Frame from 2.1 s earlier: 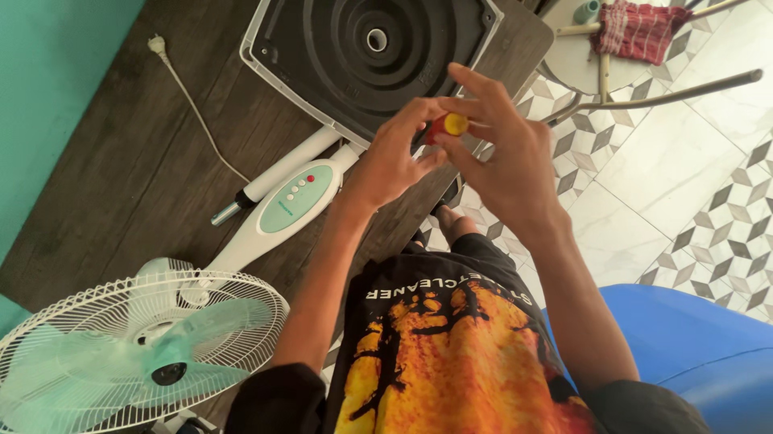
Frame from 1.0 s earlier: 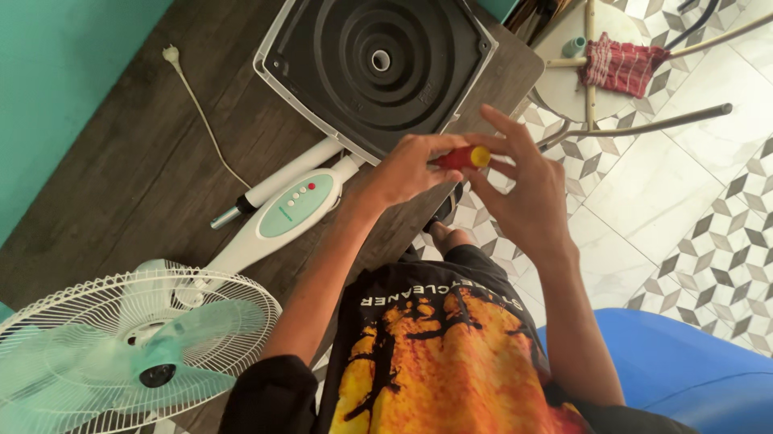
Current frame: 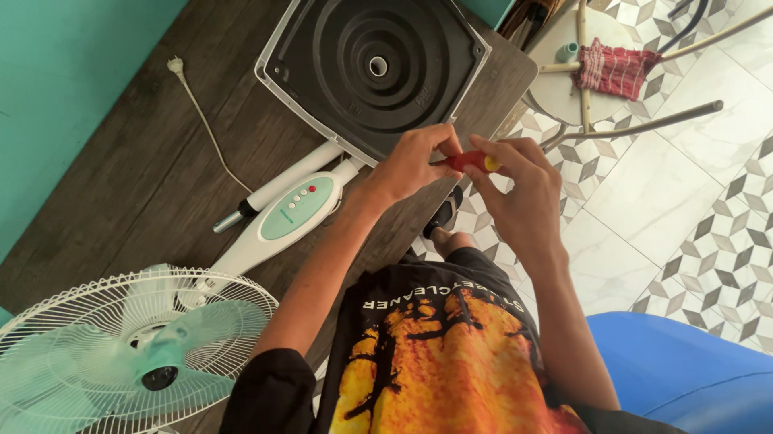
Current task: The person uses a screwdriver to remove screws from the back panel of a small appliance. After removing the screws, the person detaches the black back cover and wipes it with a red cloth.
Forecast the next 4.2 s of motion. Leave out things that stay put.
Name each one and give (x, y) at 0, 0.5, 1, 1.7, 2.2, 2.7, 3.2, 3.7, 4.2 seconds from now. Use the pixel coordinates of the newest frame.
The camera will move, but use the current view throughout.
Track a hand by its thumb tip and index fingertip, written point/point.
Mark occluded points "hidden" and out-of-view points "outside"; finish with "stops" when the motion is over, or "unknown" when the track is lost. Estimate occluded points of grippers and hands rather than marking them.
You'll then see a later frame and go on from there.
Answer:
red and yellow screwdriver: (466, 162) (461, 156) (452, 156) (455, 158) (461, 156) (460, 155) (457, 158) (467, 153) (470, 150)
left hand: (460, 175)/(462, 153) (462, 180)/(457, 150) (449, 172)/(445, 145) (453, 171)/(456, 143) (457, 171)/(461, 142) (458, 171)/(457, 146) (452, 170)/(455, 149) (432, 167)/(440, 146) (402, 178)/(401, 169)
right hand: (469, 170)/(474, 133) (463, 164)/(475, 139) (456, 164)/(455, 132) (466, 176)/(470, 124) (471, 168)/(476, 114) (471, 167)/(465, 116) (468, 170)/(463, 126) (478, 163)/(479, 122) (485, 155)/(496, 119)

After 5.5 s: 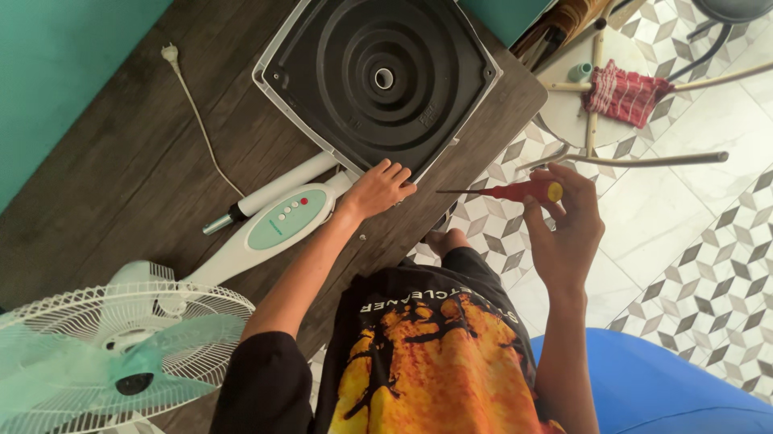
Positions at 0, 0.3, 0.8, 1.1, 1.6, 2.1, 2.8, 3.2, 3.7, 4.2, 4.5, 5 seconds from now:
red and yellow screwdriver: (507, 192) (510, 185) (514, 175) (474, 186) (470, 202) (491, 201) (474, 201) (499, 207) (504, 204) (509, 195) (514, 193) (446, 160)
square white fan base with black cover: (382, 80) (382, 80) (382, 80) (382, 80) (382, 80) (382, 80) (405, 102) (408, 97) (413, 95) (420, 94) (425, 95) (427, 93)
left hand: (401, 186)/(401, 184) (402, 188)/(398, 185) (399, 227)/(394, 222) (412, 227)/(408, 222) (414, 228)/(409, 223) (420, 209)/(405, 200) (420, 193)/(398, 184) (411, 188)/(393, 180) (377, 155)/(346, 143) (367, 160)/(350, 148) (364, 161)/(350, 149) (364, 162)/(361, 146)
right hand: (529, 197)/(553, 166) (534, 191)/(557, 157) (530, 142)/(522, 124) (445, 193)/(446, 178) (431, 201)/(430, 192) (429, 195)/(434, 188) (431, 195)/(434, 185) (432, 209)/(423, 182) (434, 212)/(430, 186) (440, 216)/(430, 191) (443, 217)/(430, 192) (407, 173)/(413, 159)

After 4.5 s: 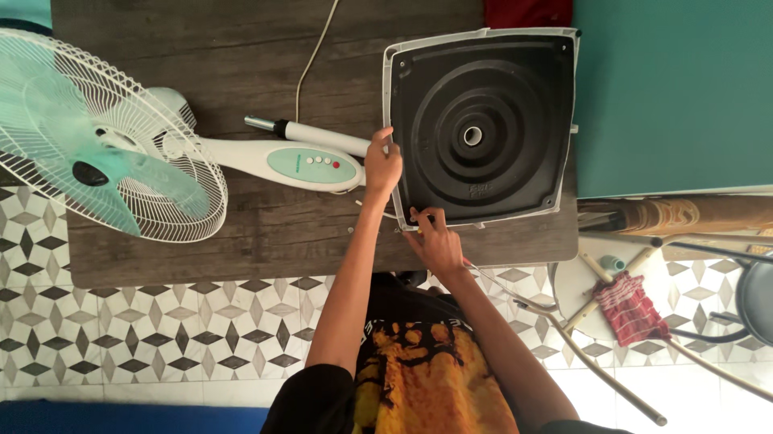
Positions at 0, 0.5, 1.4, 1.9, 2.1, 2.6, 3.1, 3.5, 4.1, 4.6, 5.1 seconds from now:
red and yellow screwdriver: (466, 263) (445, 196) (457, 178) (455, 172) (455, 171) (455, 177) (455, 170) (455, 175) (450, 139) (462, 156) (470, 151)
square white fan base with black cover: (476, 133) (477, 135) (456, 108) (451, 99) (449, 99) (454, 105) (461, 109) (464, 103) (454, 95) (451, 82) (452, 76)
left hand: (392, 144)/(390, 128) (390, 145)/(399, 133) (399, 159)/(404, 138) (398, 153)/(395, 132) (399, 159)/(399, 130) (400, 155)/(409, 138) (391, 140)/(393, 130) (412, 121)/(405, 89) (417, 108)/(404, 87) (419, 104)/(399, 82) (420, 102)/(402, 79)
right hand: (405, 234)/(413, 209) (412, 178)/(425, 174) (393, 117)/(424, 117) (392, 122)/(421, 123) (395, 119)/(422, 122) (399, 117)/(427, 118) (392, 123)/(433, 109) (407, 125)/(433, 103) (409, 123)/(448, 103) (413, 119)/(436, 101) (415, 115)/(435, 98)

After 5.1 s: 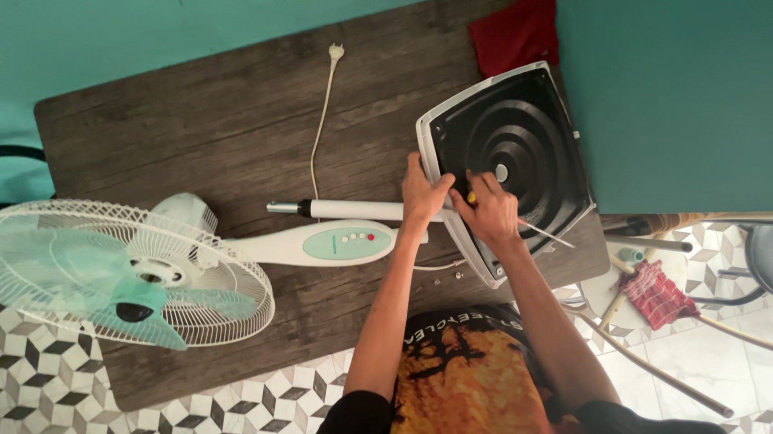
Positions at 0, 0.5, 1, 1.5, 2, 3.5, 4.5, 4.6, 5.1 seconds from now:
left hand: (450, 173)/(425, 152) (449, 172)/(423, 153) (443, 175)/(421, 152) (444, 177)/(420, 148) (446, 173)/(417, 146) (443, 141)/(433, 115) (446, 125)/(443, 111) (447, 126)/(444, 112) (440, 122)/(438, 104)
right hand: (452, 191)/(467, 171) (452, 191)/(469, 171) (449, 187)/(472, 165) (448, 189)/(464, 173) (447, 187)/(467, 172) (452, 190)/(468, 175) (454, 200)/(467, 188) (455, 202)/(469, 187) (484, 202)/(504, 195)

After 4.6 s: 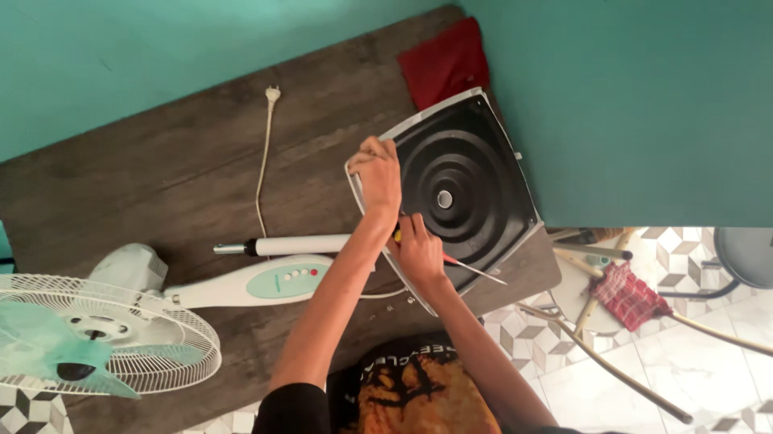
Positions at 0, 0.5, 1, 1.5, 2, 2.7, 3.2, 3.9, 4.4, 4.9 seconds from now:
red and yellow screwdriver: (447, 258) (434, 228) (378, 293) (340, 365) (274, 380) (257, 286) (256, 277) (270, 279) (279, 280) (285, 281)
square white fan base with black cover: (447, 199) (430, 202) (436, 204) (435, 205) (431, 202) (424, 200) (417, 204) (425, 204) stops
left hand: (375, 161)/(368, 149) (364, 160)/(358, 144) (363, 225)/(351, 214) (361, 218)/(349, 213) (366, 212)/(355, 213) (369, 212)/(349, 196) (379, 238)/(359, 227) (390, 239)/(368, 227) (390, 240)/(368, 226) (309, 300)/(307, 282)
right hand: (388, 234)/(400, 218) (409, 234)/(427, 225) (509, 199)/(524, 205) (511, 207)/(529, 214) (483, 210)/(501, 214) (221, 336)/(226, 317) (217, 325)/(224, 309) (222, 335)/(226, 308) (236, 324)/(231, 302) (253, 328)/(249, 300)

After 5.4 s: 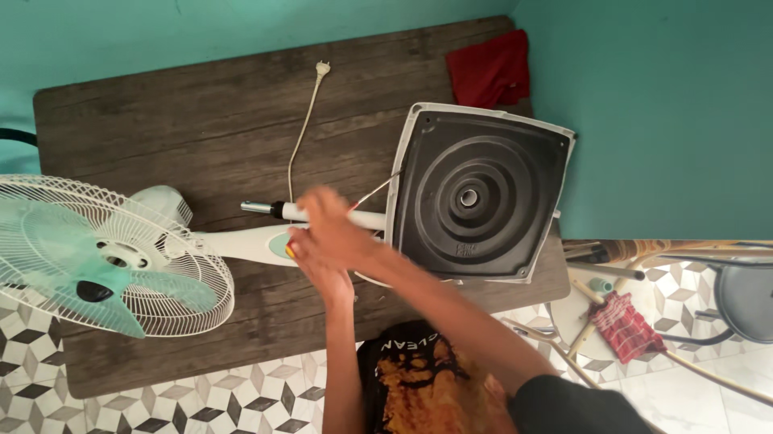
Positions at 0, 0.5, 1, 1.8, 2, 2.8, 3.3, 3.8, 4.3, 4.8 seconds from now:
red and yellow screwdriver: (343, 215) (325, 219) (327, 210) (282, 207) (306, 194) (330, 161) stops
square white fan base with black cover: (473, 195) (476, 203) (475, 201) (476, 206) (476, 205) (474, 203) (475, 203) (472, 208) (481, 216) (477, 202)
left hand: (291, 243)/(307, 224) (278, 238)/(287, 221) (283, 236)/(297, 219) (236, 245)/(237, 228) (272, 225)/(272, 214) (431, 163)/(404, 137) (410, 158)/(402, 147) (410, 160)/(412, 161) (414, 169)/(409, 171) (411, 156)/(404, 161)
right hand: (301, 236)/(302, 205) (410, 148)/(441, 119) (428, 128)/(436, 108) (430, 138)/(432, 126) (432, 135)/(432, 127) (430, 133)/(432, 125) (418, 137)/(417, 125) (422, 139)/(420, 132) (423, 149)/(425, 136) (423, 137)/(449, 132)

